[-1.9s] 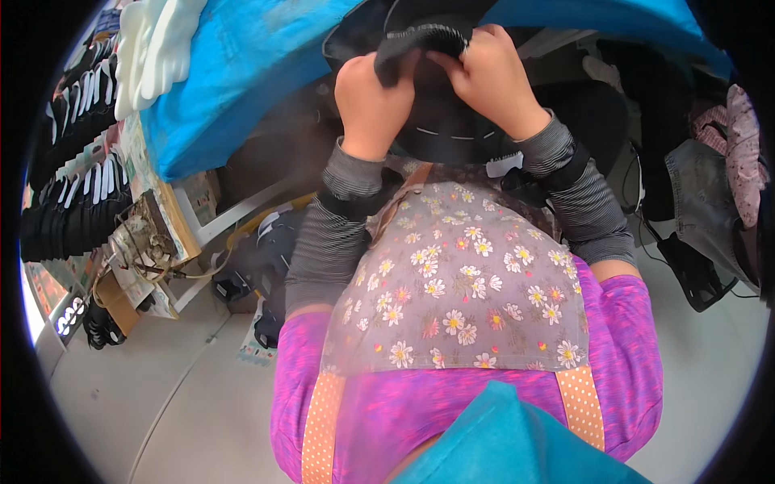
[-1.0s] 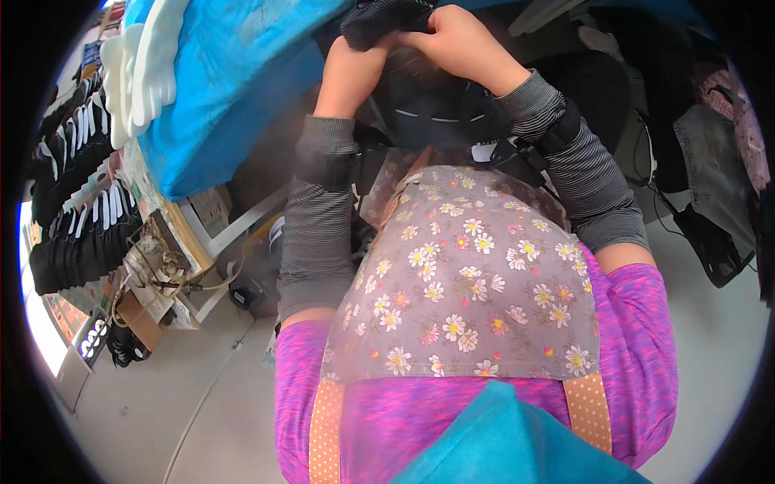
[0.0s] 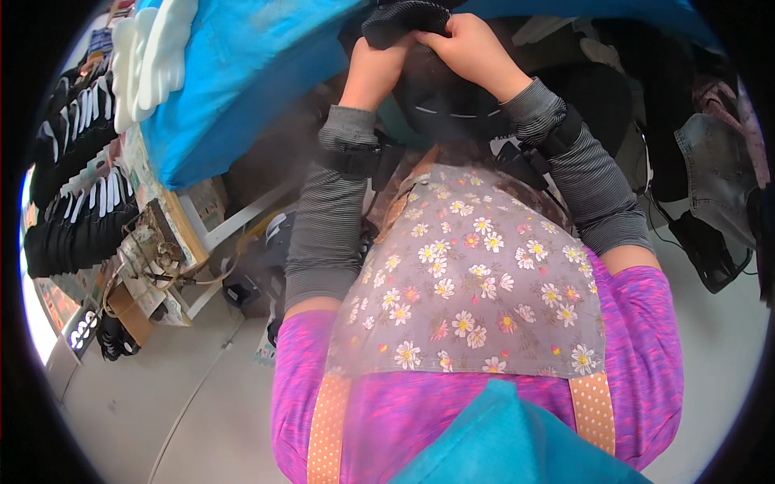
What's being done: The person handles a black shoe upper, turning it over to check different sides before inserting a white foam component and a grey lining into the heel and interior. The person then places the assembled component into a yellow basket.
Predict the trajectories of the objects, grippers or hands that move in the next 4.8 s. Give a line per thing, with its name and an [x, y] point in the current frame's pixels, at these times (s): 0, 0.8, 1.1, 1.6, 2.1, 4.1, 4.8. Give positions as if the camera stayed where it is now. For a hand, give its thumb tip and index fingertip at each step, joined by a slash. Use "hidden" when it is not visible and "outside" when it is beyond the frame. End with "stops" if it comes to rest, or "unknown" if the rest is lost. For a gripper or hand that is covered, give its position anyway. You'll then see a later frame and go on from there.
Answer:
left hand: [414, 34]/[413, 26] [419, 33]/[413, 37] [420, 28]/[413, 34] [415, 37]/[406, 32] [409, 33]/[411, 23] [416, 32]/[410, 30] [394, 62]/[381, 45]
right hand: [420, 36]/[436, 40] [426, 31]/[433, 38] [427, 36]/[439, 45] [422, 36]/[436, 46] [416, 31]/[427, 38] [424, 38]/[432, 39] [505, 90]/[499, 92]

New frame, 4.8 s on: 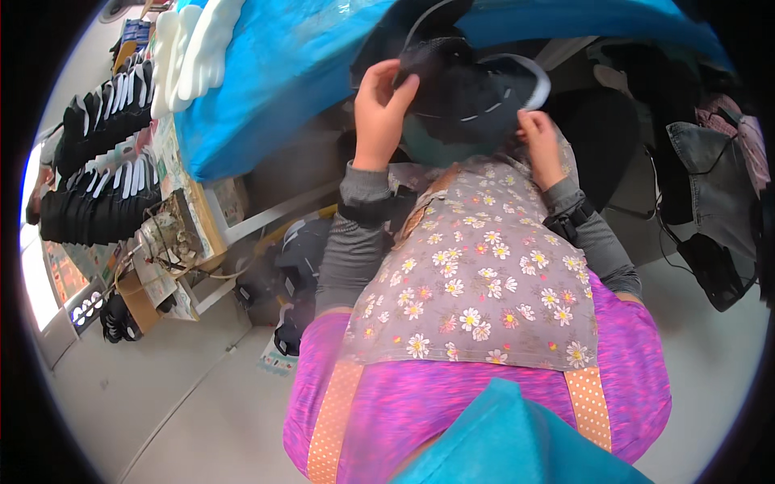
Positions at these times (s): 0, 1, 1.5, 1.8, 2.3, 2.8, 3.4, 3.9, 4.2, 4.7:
black shoe upper: [451, 82] [442, 80] [439, 79] [434, 73] [438, 76] [435, 75] [446, 75] [449, 79] [441, 73] [440, 70]
left hand: [417, 83]/[407, 67] [381, 97]/[366, 94] [371, 75]/[387, 86] [361, 18]/[370, 32] [386, 108]/[371, 114] [412, 85]/[397, 87] [437, 31]/[413, 35] [416, 54]/[413, 56] [422, 51]/[420, 50] [417, 49]/[404, 55]
right hand: [518, 114]/[513, 116] [474, 115]/[459, 101] [479, 113]/[462, 99] [479, 111]/[463, 97] [483, 111]/[466, 96] [489, 105]/[464, 94] [498, 90]/[473, 80] [502, 101]/[463, 94] [481, 145]/[473, 109] [473, 103]/[458, 85]

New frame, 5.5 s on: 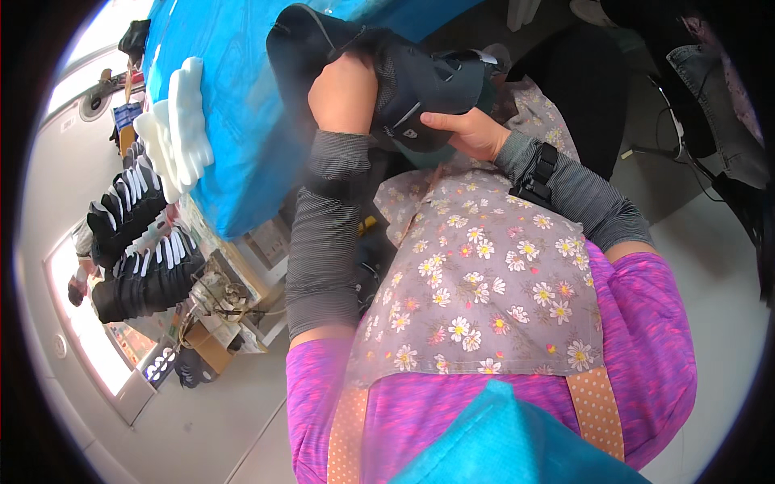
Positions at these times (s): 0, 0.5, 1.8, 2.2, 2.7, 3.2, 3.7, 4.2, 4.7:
left hand: [365, 56]/[361, 69] [373, 68]/[365, 75] [374, 73]/[373, 75] [380, 71]/[376, 70] unknown
right hand: [426, 113]/[410, 106] [423, 115]/[414, 111] [428, 111]/[412, 106] [430, 115]/[416, 105] [435, 102]/[420, 93] stops

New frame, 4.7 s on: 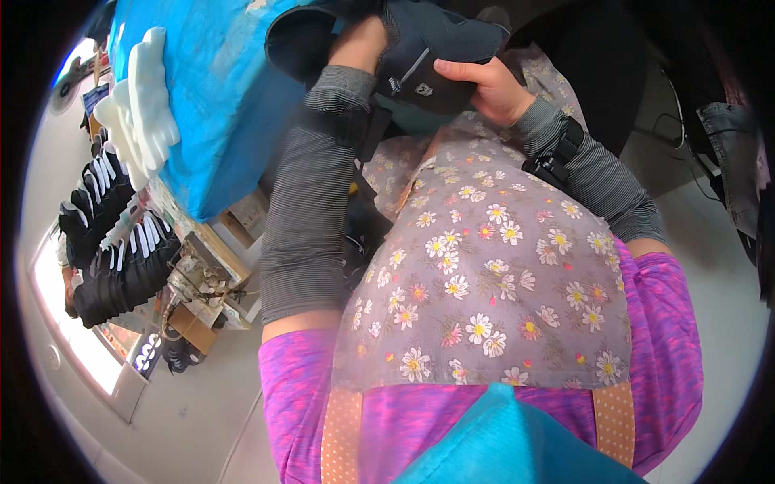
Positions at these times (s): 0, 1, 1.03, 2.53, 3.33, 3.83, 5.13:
black shoe upper: [406, 48] [394, 47] [393, 47] [384, 46] [386, 49] [385, 49] [368, 65]
left hand: [388, 32]/[383, 33] [380, 25]/[381, 27] [378, 24]/[380, 27] [353, 24]/[353, 30] [348, 25]/[366, 24] [343, 24]/[356, 30] [312, 61]/[312, 76]
right hand: [442, 66]/[424, 53] [462, 57]/[428, 51] [457, 60]/[425, 51] [423, 104]/[420, 60] [450, 109]/[440, 56] [434, 103]/[429, 71] [436, 75]/[427, 68]

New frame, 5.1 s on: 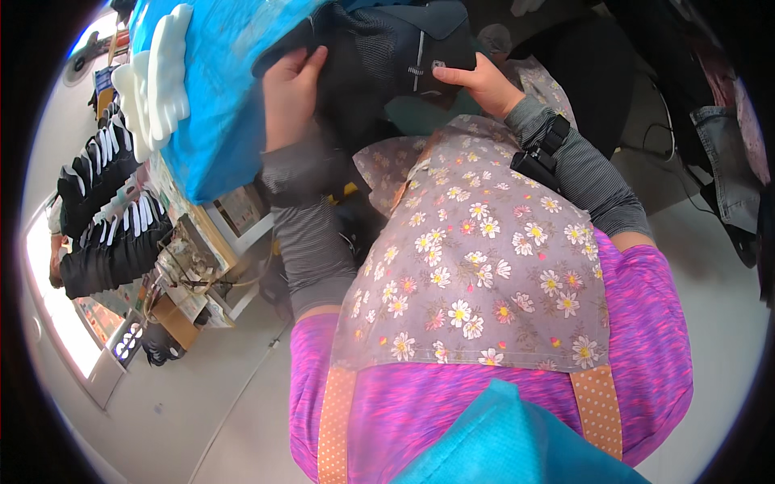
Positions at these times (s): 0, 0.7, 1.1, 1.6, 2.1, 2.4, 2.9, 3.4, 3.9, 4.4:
black shoe upper: [375, 58] [374, 50] [398, 69] [390, 67] [401, 66] [401, 64] [399, 63] [406, 66] [399, 67] [404, 70]
left hand: [325, 49]/[323, 63] [355, 43]/[349, 40] [381, 19]/[362, 41] [372, 2]/[348, 23] outside/[356, 16] [378, 10]/[362, 14] [386, 5]/[370, 9] [381, 16]/[376, 13] [364, 6]/[354, 26] [385, 19]/[366, 33]
right hand: [436, 72]/[428, 67] [445, 49]/[424, 47] [434, 59]/[409, 65] [440, 50]/[422, 50] [442, 60]/[424, 58] [440, 60]/[425, 54] [443, 59]/[424, 53] [442, 67]/[426, 58] stops

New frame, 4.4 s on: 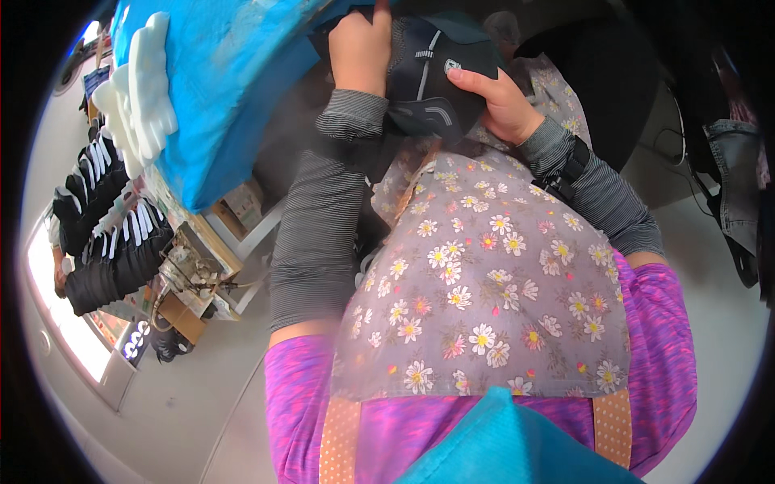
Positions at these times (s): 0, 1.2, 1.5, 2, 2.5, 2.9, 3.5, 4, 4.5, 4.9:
black shoe upper: [406, 70] [382, 61] [387, 61] [385, 59] [419, 66] [417, 66] [409, 78] [429, 73] [430, 71] [441, 75]
left hand: [381, 12]/[361, 27] [328, 25]/[323, 21] [298, 56]/[324, 57] [322, 57]/[306, 76] outside outside [354, 29]/[326, 24] [382, 16]/outside outside outside
right hand: [450, 74]/[431, 64] [440, 71]/[427, 66] [444, 68]/[429, 59] [446, 63]/[434, 54] [471, 35]/[445, 49] [464, 38]/[439, 47] [453, 45]/[429, 57] [464, 49]/[436, 52] [474, 41]/[444, 45] [477, 39]/[450, 46]

